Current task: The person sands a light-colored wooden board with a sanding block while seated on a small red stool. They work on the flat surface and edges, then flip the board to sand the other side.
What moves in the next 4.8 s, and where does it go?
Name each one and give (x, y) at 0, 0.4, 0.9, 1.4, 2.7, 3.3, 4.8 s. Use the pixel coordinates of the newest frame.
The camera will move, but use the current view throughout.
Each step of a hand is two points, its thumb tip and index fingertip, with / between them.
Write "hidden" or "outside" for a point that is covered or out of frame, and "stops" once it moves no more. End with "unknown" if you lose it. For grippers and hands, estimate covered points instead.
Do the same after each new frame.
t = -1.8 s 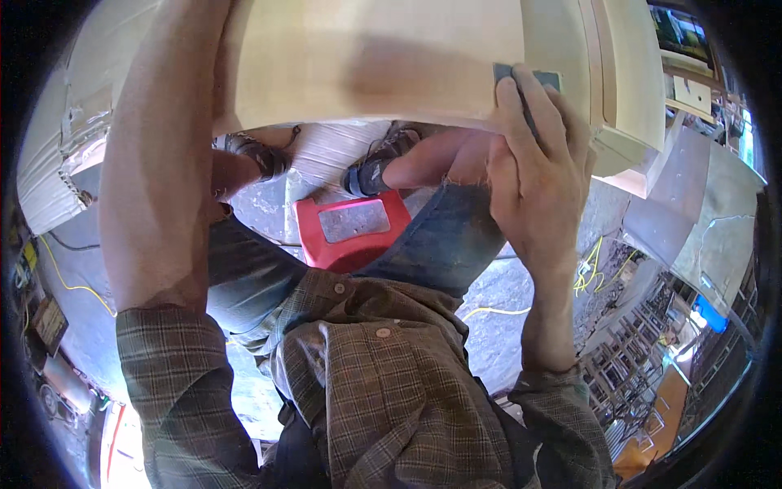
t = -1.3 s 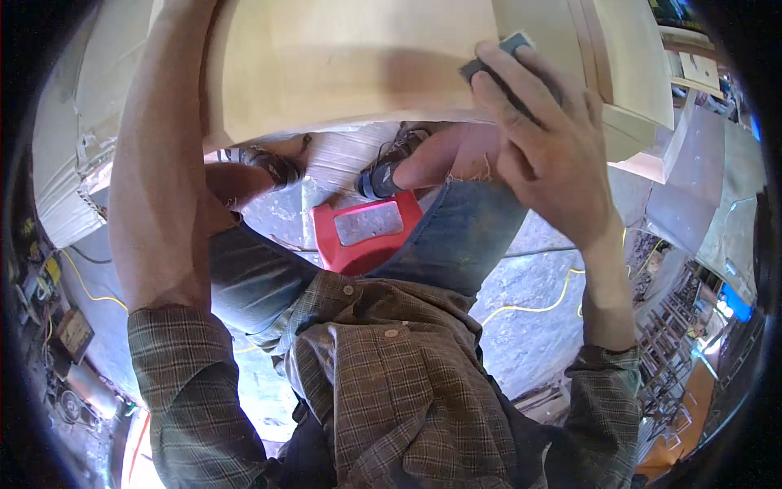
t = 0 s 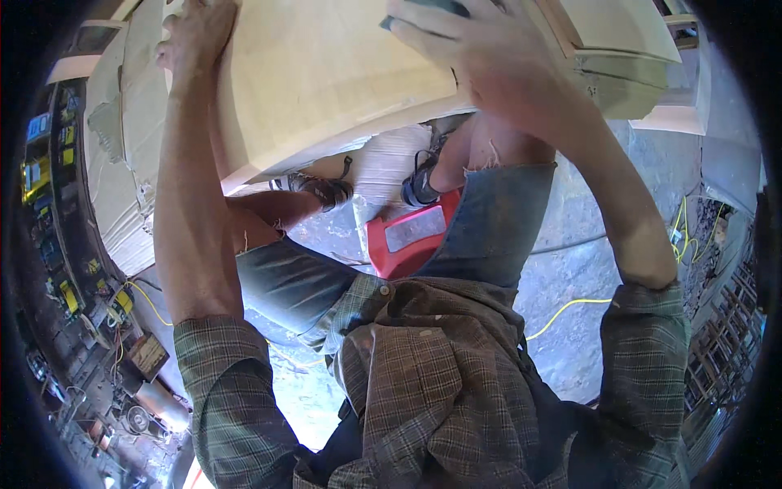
dark gray-green sandpaper pad: (425, 12) (469, 24) (476, 47) (463, 32) (450, 149) (374, 88) outside
right hand: (479, 85)/(438, 57) (483, 83)/(439, 52) (484, 101)/(446, 57) (481, 92)/(436, 53) (474, 207)/(443, 181) (365, 127)/(341, 95) (370, 3)/outside

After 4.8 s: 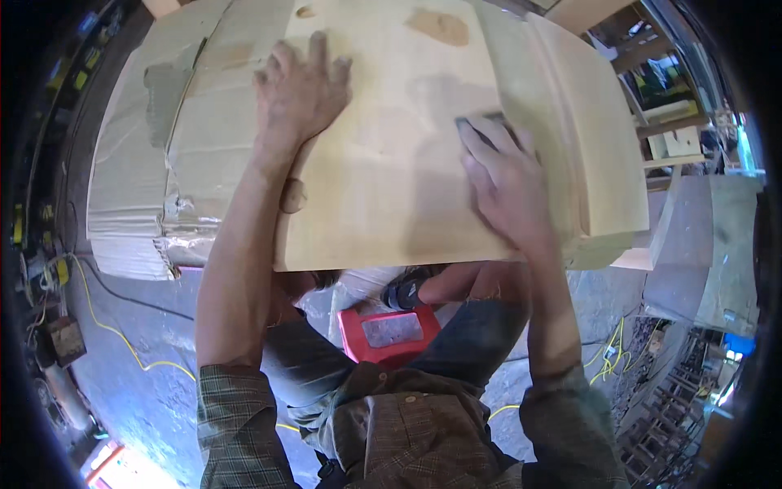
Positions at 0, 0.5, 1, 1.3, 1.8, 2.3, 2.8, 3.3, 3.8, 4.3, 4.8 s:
dark gray-green sandpaper pad: (484, 132) (485, 69) (478, 25) (482, 55) (480, 43) (489, 61) (487, 40) (470, 28) (459, 1) (474, 1) (479, 63)
right hand: (473, 157)/(464, 126) (467, 70)/(467, 52) (463, 35)/(470, 23) (471, 61)/(471, 45) (464, 49)/(474, 32) (478, 70)/(476, 54) (470, 46)/(477, 32) (456, 32)/(467, 27) (445, 6)/(464, 1) (457, 9)/(473, 2) (466, 74)/(471, 58)

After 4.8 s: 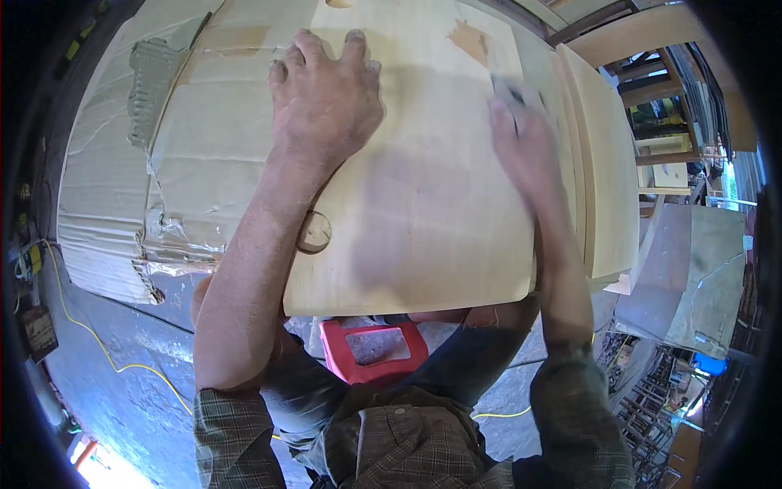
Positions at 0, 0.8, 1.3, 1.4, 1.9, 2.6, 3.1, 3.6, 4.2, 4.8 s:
dark gray-green sandpaper pad: (508, 93) (493, 32) (477, 16) (465, 29) (459, 3) (475, 32) (464, 2) (466, 3) (472, 9) (481, 11)
right hand: (494, 103)/(500, 85) (475, 40)/(493, 32) (461, 28)/(474, 16) (456, 39)/(467, 23) (443, 13)/(460, 4) (452, 43)/(465, 26) (452, 13)/(471, 4) (451, 17)/(467, 5) (460, 19)/(475, 9) (469, 19)/(484, 10)

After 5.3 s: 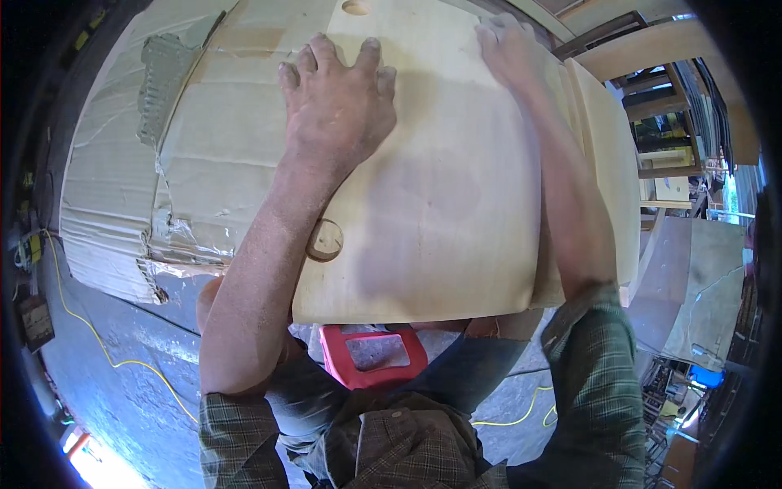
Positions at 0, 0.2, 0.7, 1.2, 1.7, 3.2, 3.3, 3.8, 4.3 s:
dark gray-green sandpaper pad: (494, 27) (494, 57) (485, 23) (493, 30) (498, 61) (476, 48) (490, 105) (462, 13) (439, 11)
left hand: (378, 73)/(361, 41) (374, 72)/(355, 40) (376, 75)/(356, 41) (380, 75)/(356, 43) (383, 77)/(356, 44) (377, 72)/(353, 42) (374, 73)/(349, 42) (371, 73)/(345, 32) (368, 74)/(335, 28)
right hand: (479, 36)/(493, 27) (484, 66)/(494, 49) (477, 28)/(493, 20) (480, 40)/(494, 33) (483, 65)/(493, 49) (459, 57)/(468, 41) (470, 115)/(470, 92) (448, 22)/(461, 13) (424, 23)/(437, 14)

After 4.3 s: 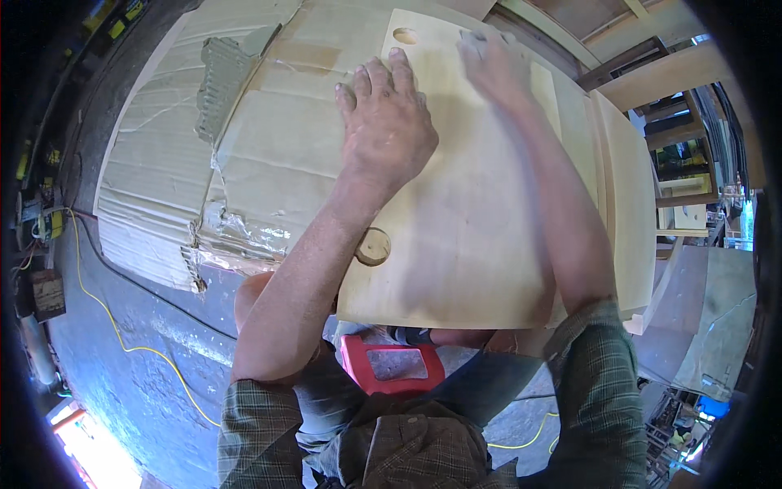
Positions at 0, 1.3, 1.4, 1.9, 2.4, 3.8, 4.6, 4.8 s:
dark gray-green sandpaper pad: (475, 43) (469, 40) (483, 71) (478, 86) (559, 346) (525, 359) (557, 299) (497, 265)
left hand: (413, 100)/(384, 54) (390, 109)/(375, 54) (392, 110)/(378, 55) (382, 97)/(362, 44) (356, 357)/(345, 320) (464, 377)/(467, 373) (472, 292)/(487, 247) (412, 186)/(415, 144)
right hand: (462, 53)/(473, 45) (456, 46)/(470, 36) (464, 73)/(473, 61) (464, 103)/(474, 80) (588, 341)/(560, 320) (518, 380)/(527, 353) (556, 319)/(568, 296) (508, 283)/(498, 256)

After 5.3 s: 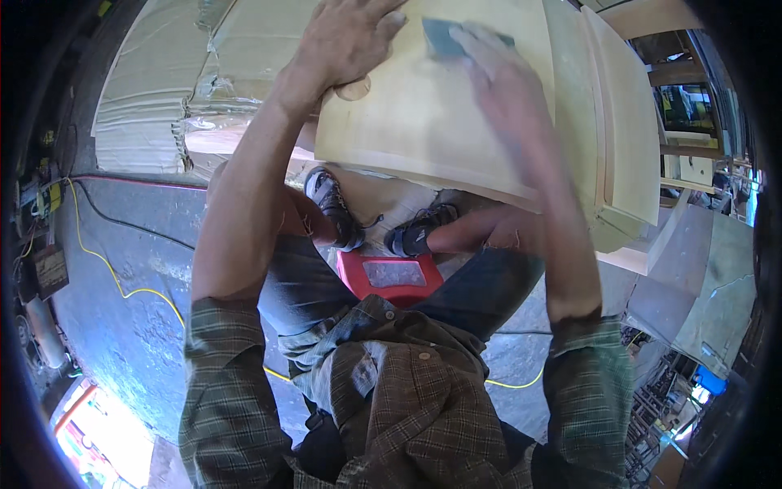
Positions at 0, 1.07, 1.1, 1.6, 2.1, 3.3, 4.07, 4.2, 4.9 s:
dark gray-green sandpaper pad: (462, 40) (443, 117) (449, 109) (454, 90) (445, 233) (467, 97) (421, 105) (422, 122) (411, 48)
left hand: (394, 23)/outside (376, 19)/outside (377, 18)/outside (376, 15)/outside (377, 8)/outside (381, 17)/outside (379, 19)/outside (379, 15)/outside (379, 9)/outside
right hand: (472, 70)/(460, 37) (457, 128)/(457, 81) (458, 120)/(457, 75) (461, 112)/(462, 71) (477, 236)/(465, 180) (444, 87)/(453, 60) (448, 130)/(419, 89) (439, 150)/(417, 108) (407, 77)/(420, 44)

